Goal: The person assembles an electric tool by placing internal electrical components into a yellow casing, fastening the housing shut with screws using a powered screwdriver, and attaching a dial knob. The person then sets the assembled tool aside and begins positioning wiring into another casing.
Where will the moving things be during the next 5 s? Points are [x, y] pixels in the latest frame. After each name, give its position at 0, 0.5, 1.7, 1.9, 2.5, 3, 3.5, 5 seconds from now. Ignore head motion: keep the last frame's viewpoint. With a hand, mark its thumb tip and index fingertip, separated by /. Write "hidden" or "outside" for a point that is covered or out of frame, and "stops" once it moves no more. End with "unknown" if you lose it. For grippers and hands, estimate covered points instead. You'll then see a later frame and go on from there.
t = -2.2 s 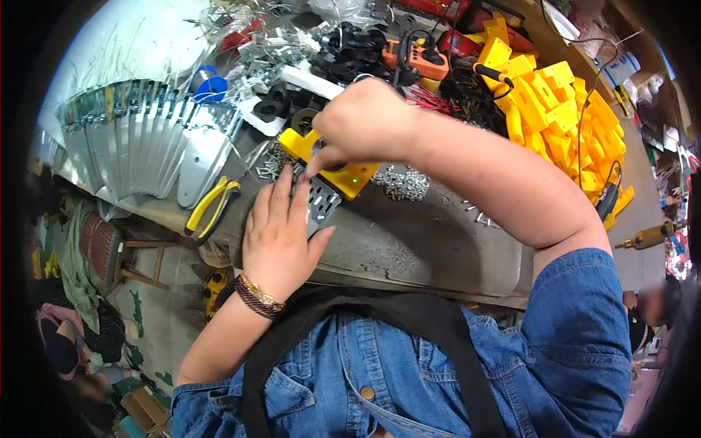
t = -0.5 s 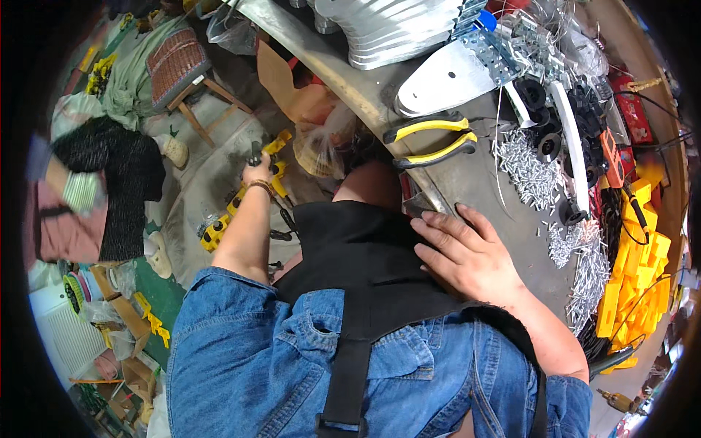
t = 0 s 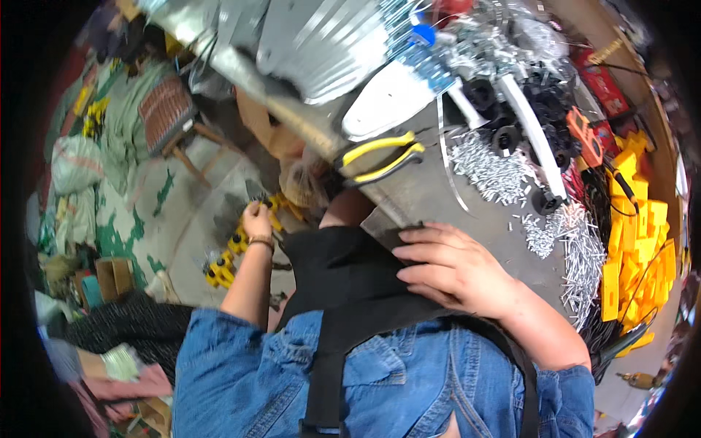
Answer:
metal heating plate with white leads: [394, 95] [391, 79] [495, 263] [491, 260] [479, 255] [485, 257] stops
black plastic spacer: hidden hidden [607, 204] [620, 238] [541, 318] [548, 301] stops
yellow casing half with dial hole: hidden hidden hidden hidden [613, 292] [619, 295] [583, 320] [545, 352]
plain yellow casing half: hidden hidden hidden hidden hidden hidden [587, 325] [563, 358]
left hand: [265, 204]/[260, 202] [387, 109]/[366, 92] [524, 299]/[530, 292] [531, 289]/[532, 281] [492, 314]/[535, 278] [532, 288]/[584, 256] [564, 329]/[603, 297] [524, 384]/[566, 336]
right hand: [422, 286]/[412, 272] [482, 343]/[484, 331] [602, 198]/[599, 197] [621, 233]/[614, 228] [520, 306]/[518, 298] [611, 313]/[630, 307] [574, 362]/[611, 305] [570, 362]/[585, 337]

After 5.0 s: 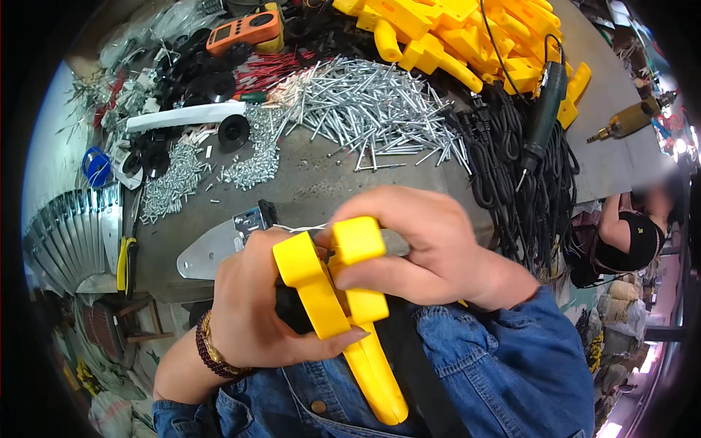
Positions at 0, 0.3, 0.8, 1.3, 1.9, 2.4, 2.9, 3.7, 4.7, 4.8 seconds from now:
metal heating plate with white leads: [219, 245] [219, 245] [219, 245] [219, 245] [219, 245] [219, 245] [219, 245] [219, 245] [219, 245] [203, 245]
yellow casing half with dial hole: [314, 287] [256, 311] [221, 242] [253, 229] [265, 215] [264, 229] [248, 222] [268, 217] [317, 224] [319, 234]
plain yellow casing half: [361, 268] [460, 93] stops
pair of long silver screws: hidden hidden [372, 169] [426, 164] [383, 177] [332, 223] [275, 201] [304, 228] [347, 242] hidden
left hand: [346, 331]/[312, 250] [269, 361]/[245, 269] [181, 274]/[188, 227] [238, 263]/[240, 212] [258, 244]/[254, 194] [254, 266]/[247, 215] [227, 263]/[232, 198] [266, 253]/[262, 216] [295, 265]/[280, 170] [309, 268]/[335, 187]
right hand: [343, 282]/[338, 225] [451, 115]/[442, 87] [391, 171]/[391, 162] [423, 147]/[422, 141] [390, 185]/[399, 152] [355, 220]/[339, 203] [317, 280]/[310, 284] [303, 223]/[252, 178] [368, 227]/[338, 205] [362, 231]/[339, 212]

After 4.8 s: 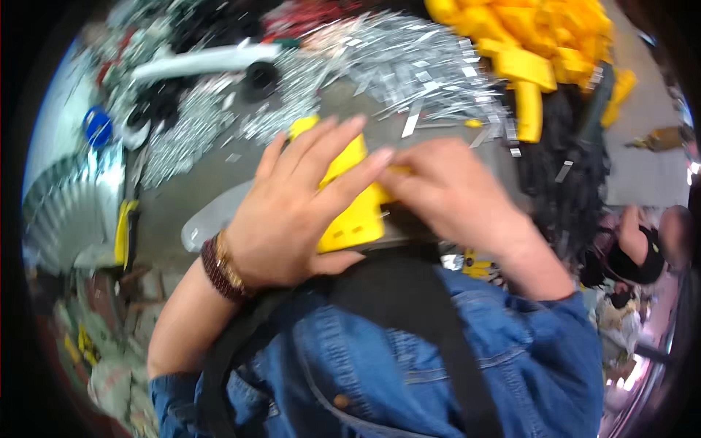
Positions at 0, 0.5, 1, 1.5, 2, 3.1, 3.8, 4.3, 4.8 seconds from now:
metal heating plate with white leads: [219, 217] [225, 222] [224, 223] [221, 222] hidden [237, 227] [197, 243] stops
black plastic spacer: [309, 225] [309, 225] [309, 225] [309, 225] [309, 225] [309, 225] [294, 210] [297, 210] [300, 205]
yellow casing half with dial hole: [350, 203] [343, 199] [343, 202] [341, 208] hidden [329, 192] [331, 190] [337, 188] [338, 186]
dark green electric screwdriver: [595, 104] [599, 107] [551, 189] [502, 177] [499, 180] [501, 177] [482, 178] stops
left hand: [337, 242]/[382, 151] [338, 238]/[374, 162] stops
right hand: [402, 203]/[379, 180] [578, 101]/[609, 97] [585, 212]/[556, 172] [548, 167]/[522, 133] [549, 171]/[525, 137] [543, 187]/[515, 128] [537, 177]/[512, 130] [539, 173]/[516, 139] [539, 174]/[518, 141]

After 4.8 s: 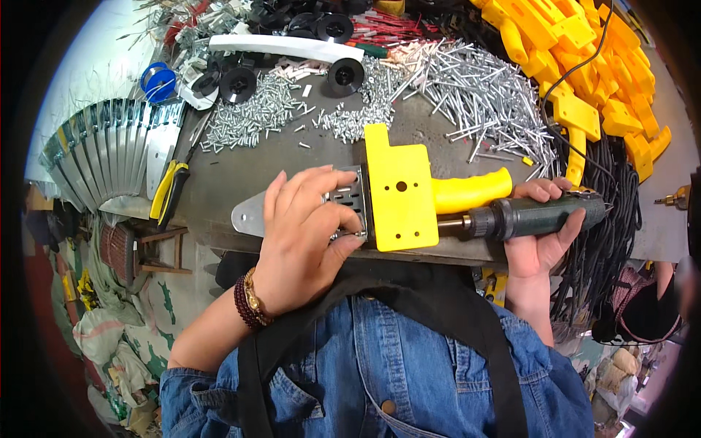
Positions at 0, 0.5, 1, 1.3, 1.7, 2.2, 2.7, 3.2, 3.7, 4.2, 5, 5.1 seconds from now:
metal heating plate with white leads: [253, 215] [253, 216] [253, 215] [320, 229] [323, 229] [308, 209] [308, 209] [325, 225] [330, 226] [328, 224] [298, 211] [293, 219]
black plastic spacer: [368, 204] [366, 206] [367, 209] [360, 220] [360, 219] [358, 211] [358, 211] [361, 209] [360, 210] [361, 210] [338, 221] [340, 215]
yellow casing half with dial hole: [403, 196] [401, 198] [400, 204] [394, 204] [395, 206] [394, 205] [394, 205] [396, 205] [395, 205] [398, 204] [377, 219] [391, 233]
dark green electric screwdriver: [539, 216] [536, 219] [564, 245] [562, 189] [548, 179] [545, 176] [537, 175] [533, 172] [531, 172] [531, 170] [647, 198] [647, 174]
left hand: [346, 241]/[346, 230] [347, 243]/[347, 235] [345, 247]/[349, 227] [370, 166]/[358, 155] [365, 168]/[355, 158] [352, 101]/[353, 95] [327, 151]/[326, 146] [334, 183]/[331, 178] [337, 188]/[338, 175] [342, 186]/[343, 173] [315, 226]/[313, 188] [308, 234]/[308, 199]
right hand: [584, 220]/[570, 186] [585, 226]/[570, 190] [602, 295]/[608, 218] [611, 196]/[592, 156] [593, 178]/[575, 144] [591, 174]/[570, 140] [585, 173]/[564, 142] [586, 171]/[563, 141] [586, 178]/[564, 145] [585, 177]/[563, 143] [686, 218]/[662, 154] [643, 159]/[635, 150]

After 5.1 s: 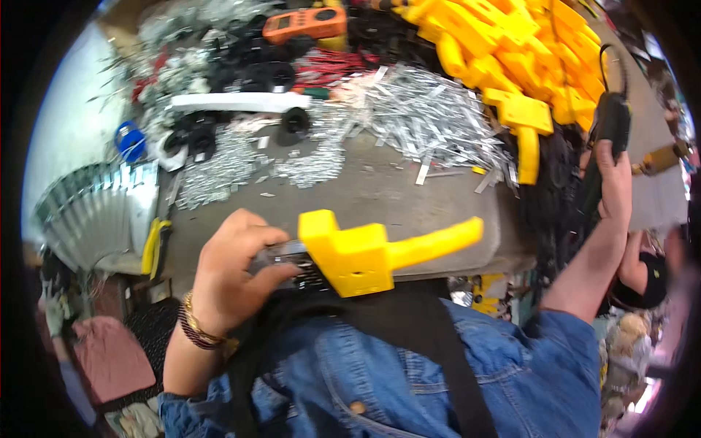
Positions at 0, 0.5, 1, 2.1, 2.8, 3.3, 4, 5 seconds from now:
metal heating plate with white leads: [272, 261] [263, 234] [263, 234] [263, 234] [276, 249] [215, 260] [233, 254] [273, 276]
black plastic spacer: [311, 250] [314, 221] [314, 221] [314, 221] [300, 234] [311, 241] hidden [340, 256]
yellow casing half with dial hole: [356, 260] [345, 218] [345, 218] [345, 218] [342, 221] [335, 232] [344, 227] [352, 231]
dark green electric screwdriver: [602, 153] [549, 141] [522, 134] stops
white strip of green stickers: [241, 102] [241, 102] [276, 141] [271, 167] [214, 116] stops
left hand: [287, 271]/[281, 242] [238, 180]/[237, 163] [244, 146]/[260, 112] [242, 182]/[256, 171] [299, 261]/[284, 200] [313, 274]/[305, 219] [344, 260]/[326, 251] [344, 255]/[324, 200]
right hand: [596, 140]/[589, 132] [554, 149]/[564, 138] [417, 186]/[416, 157] [370, 213]/[381, 213] [388, 255]/[371, 234] [412, 110]/[407, 104] [308, 45]/[314, 41] [352, 203]/[350, 196]

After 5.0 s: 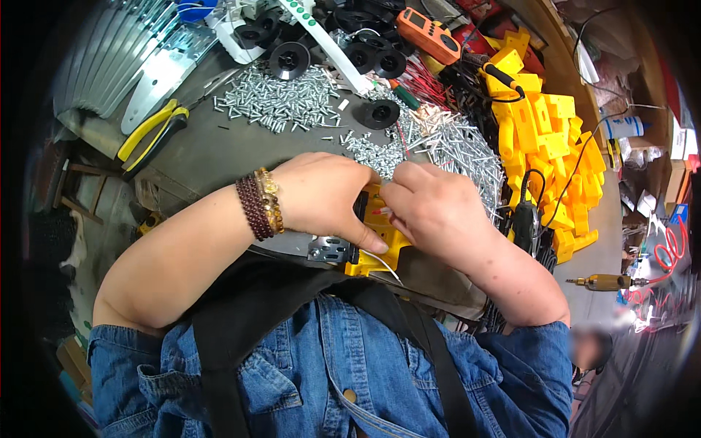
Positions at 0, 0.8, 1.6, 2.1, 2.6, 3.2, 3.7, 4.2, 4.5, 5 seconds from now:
metal heating plate with white leads: [294, 243] [300, 263] [298, 261] [299, 266] [244, 201] [321, 255] [322, 249] stops
black plastic spacer: [354, 250] [349, 262] [349, 264] [346, 268] [356, 260] [358, 262] [365, 258] [372, 255] stops
yellow casing half with dial hole: [379, 232] [384, 254] [381, 251] [385, 253] [386, 250] [380, 238] [377, 250] [375, 247] [383, 249] [414, 259]
indicator light with red and black wires: [386, 210] [392, 206] [387, 211] [397, 211] [405, 206] [387, 192] [399, 199] [412, 212] [414, 209] [407, 218]
left hand: [373, 252]/[362, 191] [396, 228]/[364, 202] [375, 253]/[356, 205] [391, 257]/[356, 215] [410, 222]/[377, 200] [395, 210]/[371, 180] [361, 237]/[371, 229] [389, 207]/[385, 195] [389, 207]/[385, 194] [398, 191]/[391, 184]
right hand: [397, 209]/[402, 203] [373, 218]/[368, 217] [407, 238]/[411, 233] [393, 224]/[397, 214] [396, 223]/[391, 212] [378, 204]/[381, 198] [407, 224]/[405, 209] [416, 239]/[425, 234] [416, 243]/[429, 240] [446, 234]/[459, 221]

